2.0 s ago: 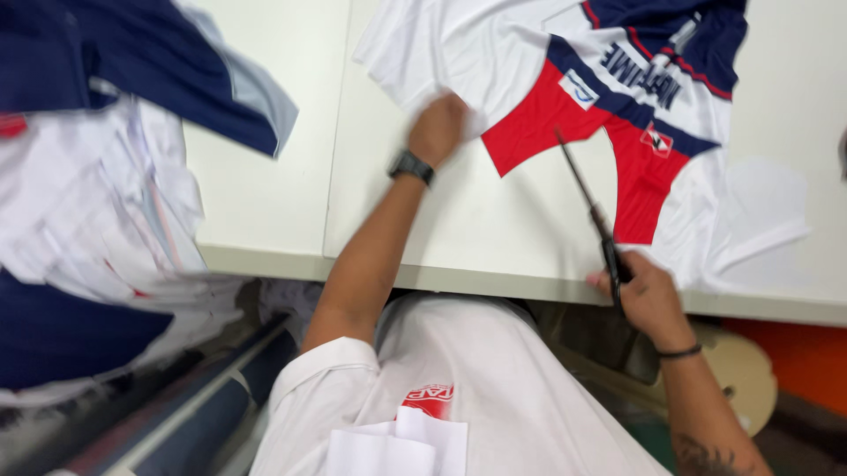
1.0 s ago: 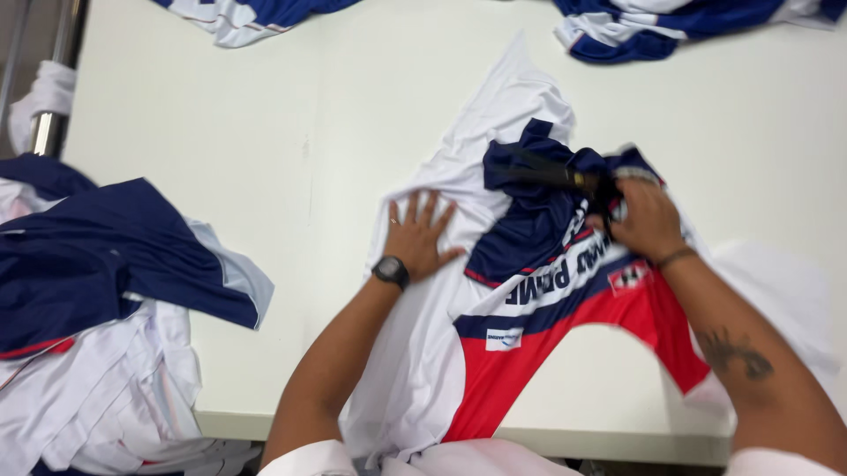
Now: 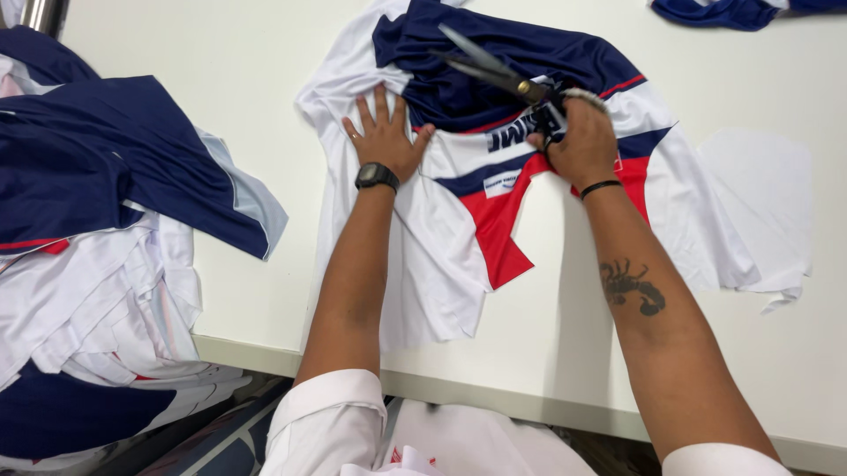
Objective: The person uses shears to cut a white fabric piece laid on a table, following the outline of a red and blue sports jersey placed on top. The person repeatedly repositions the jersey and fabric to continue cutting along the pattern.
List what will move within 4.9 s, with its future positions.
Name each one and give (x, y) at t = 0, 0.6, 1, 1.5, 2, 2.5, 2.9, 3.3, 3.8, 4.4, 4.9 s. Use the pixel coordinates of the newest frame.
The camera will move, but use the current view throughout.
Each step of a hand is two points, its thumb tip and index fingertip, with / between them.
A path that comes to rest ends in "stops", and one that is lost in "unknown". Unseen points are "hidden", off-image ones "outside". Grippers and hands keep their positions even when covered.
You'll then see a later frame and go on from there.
black-handled shears: (527, 90) (587, 76) (485, 209) (542, 350) (510, 349) (512, 338) (509, 337) (513, 312) (510, 306) (519, 304) (506, 276)
red, white and navy jersey panel: (529, 119) (535, 87) (532, 137) (497, 216) stops
white fabric piece: (404, 218) (382, 188) (387, 186) (397, 226) stops
left hand: (434, 129)/(400, 95) (431, 105)/(401, 61) (443, 245)/(415, 205) (457, 277)/(435, 235) (463, 285)/(447, 243) (464, 283)/(447, 241) (463, 282)/(446, 240) (463, 282)/(445, 239) (463, 282)/(444, 239) (463, 283)/(445, 239) (472, 263)/(442, 222)
right hand: (531, 139)/(563, 103) (561, 137)/(611, 96) (490, 253)/(519, 222) (548, 396)/(540, 400) (513, 386)/(506, 404) (511, 368)/(512, 391) (506, 369)/(512, 397) (516, 339)/(514, 364) (513, 334)/(514, 359) (518, 336)/(530, 360) (516, 301)/(520, 326)

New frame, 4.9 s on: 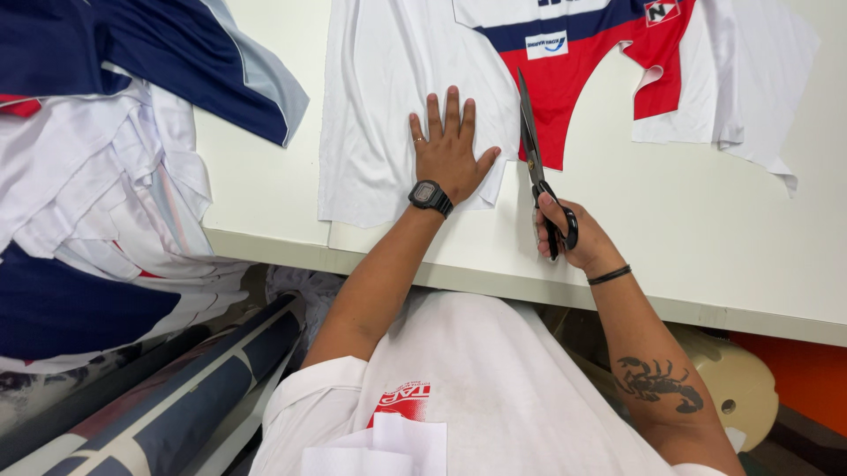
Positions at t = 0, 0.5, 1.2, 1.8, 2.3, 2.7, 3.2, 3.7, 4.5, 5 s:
black-handled shears: (535, 167) (538, 165) (546, 154) (547, 135) (553, 133) (550, 110) (549, 102) (558, 93) (542, 68) (546, 54)
left hand: (495, 151)/(467, 99) (494, 149)/(466, 100) (504, 123)/(463, 82) (502, 124)/(464, 85) (501, 124)/(462, 84) (499, 131)/(454, 95) stops
right hand: (543, 193)/(539, 222) (542, 191)/(551, 219) (565, 182)/(565, 208) (557, 159)/(568, 185) (564, 161)/(585, 182) (571, 130)/(582, 157) (570, 121)/(588, 144) (579, 119)/(610, 134) (564, 88)/(591, 104) (572, 81)/(609, 82)

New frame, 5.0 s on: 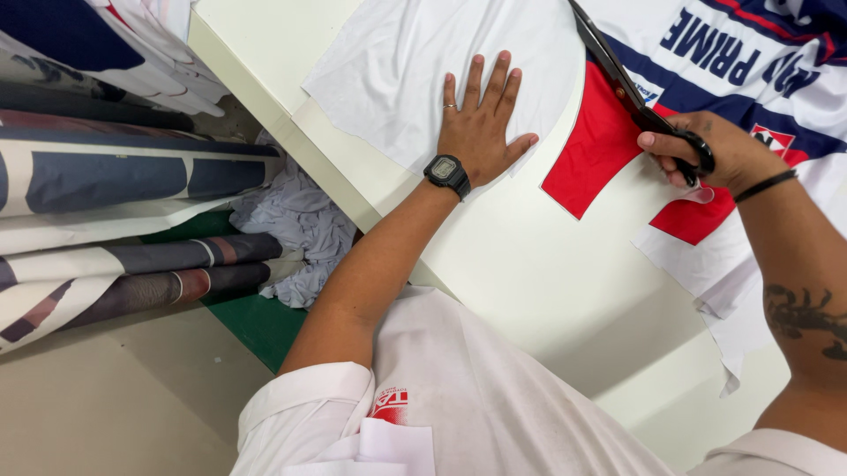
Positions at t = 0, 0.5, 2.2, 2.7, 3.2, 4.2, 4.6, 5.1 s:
black-handled shears: (631, 93) (631, 135) hidden hidden hidden (519, 309) (529, 276) (529, 267)
red, white and navy jersey panel: (715, 79) (715, 79) hidden hidden (696, 224) (662, 224) stops
white fabric piece: (434, 73) (450, 55) (578, 71) (564, 41) (552, 98) (532, 108) stops
left hand: (533, 136)/(514, 71) (507, 99)/(501, 90) outside outside outside (521, 199)/(545, 153) stops
right hand: (635, 138)/(665, 162) (599, 198)/(644, 169) unknown

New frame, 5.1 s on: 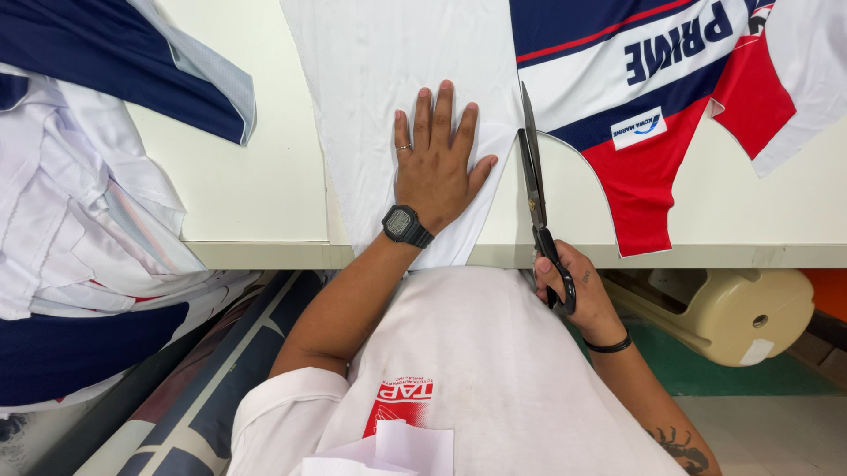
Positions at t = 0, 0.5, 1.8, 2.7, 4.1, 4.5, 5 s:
black-handled shears: (537, 209) (536, 211) (532, 164) (533, 162) (525, 77) (519, 66) (515, 23)
right hand: (538, 256)/(538, 271) (532, 252)/(535, 270) (531, 205)/(530, 231) (525, 207)/(535, 231) (536, 115)/(529, 151) (523, 105)/(525, 142) (529, 54)/(525, 104)

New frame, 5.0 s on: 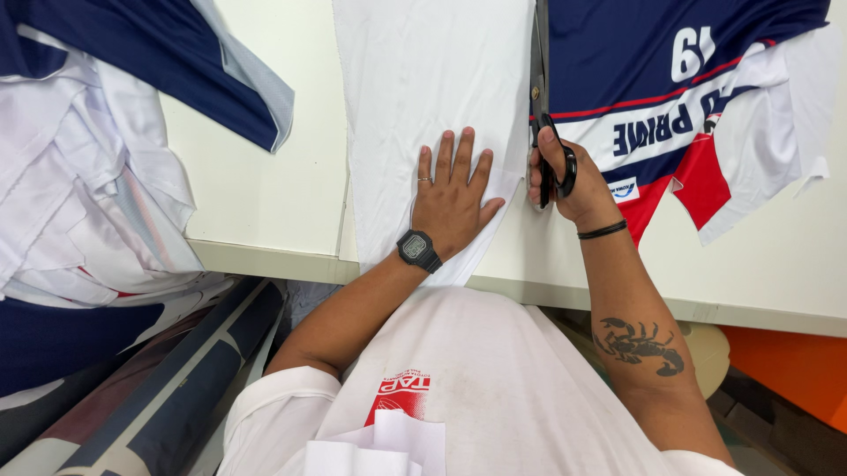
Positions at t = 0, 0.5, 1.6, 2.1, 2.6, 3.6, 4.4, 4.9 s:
black-handled shears: (540, 98) (535, 89) (545, 56) (544, 29) (543, 7) outside outside (658, 59)
red, white and navy jersey panel: (648, 106) (648, 106) (648, 106) (648, 106) (648, 106) (648, 106) (648, 106) (665, 89)
left hand: (499, 202)/(487, 152) (499, 198)/(487, 147) (488, 64)/outside (487, 67)/(460, 1) (486, 63)/outside (485, 61)/outside (481, 62)/outside (462, 71)/(434, 8)
right hand: (549, 125)/(536, 164) (527, 121)/(530, 153) (541, 83)/(535, 124) (544, 47)/(534, 95) (545, 23)/(534, 78) outside/(534, 24) outside/(534, 41) (636, 122)/(687, 94)

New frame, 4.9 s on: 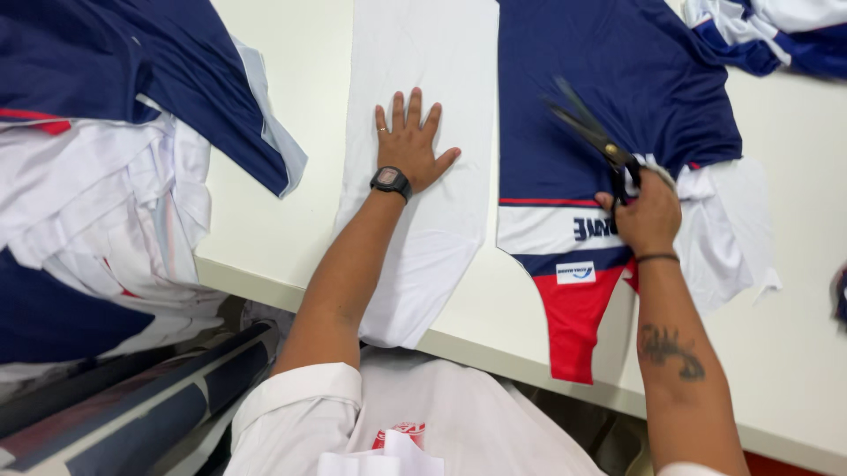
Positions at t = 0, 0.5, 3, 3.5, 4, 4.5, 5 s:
black-handled shears: (609, 149) (602, 296) (484, 272) (480, 267) (478, 266) (471, 269) (590, 275)
red, white and navy jersey panel: (602, 165) (610, 245) (561, 244) (561, 244) (561, 244) (561, 244) (617, 234)
white fabric piece: (421, 165) (381, 232) (367, 259) (367, 259) (367, 259) (367, 259) (406, 226)
left hand: (455, 150)/(435, 104) (412, 247)/(397, 212) unknown
right hand: (596, 196)/(634, 176) (592, 364)/(612, 332) (497, 311)/(514, 325) (490, 308)/(509, 323) (488, 302)/(509, 319) (481, 304)/(490, 321) (568, 304)/(607, 299)

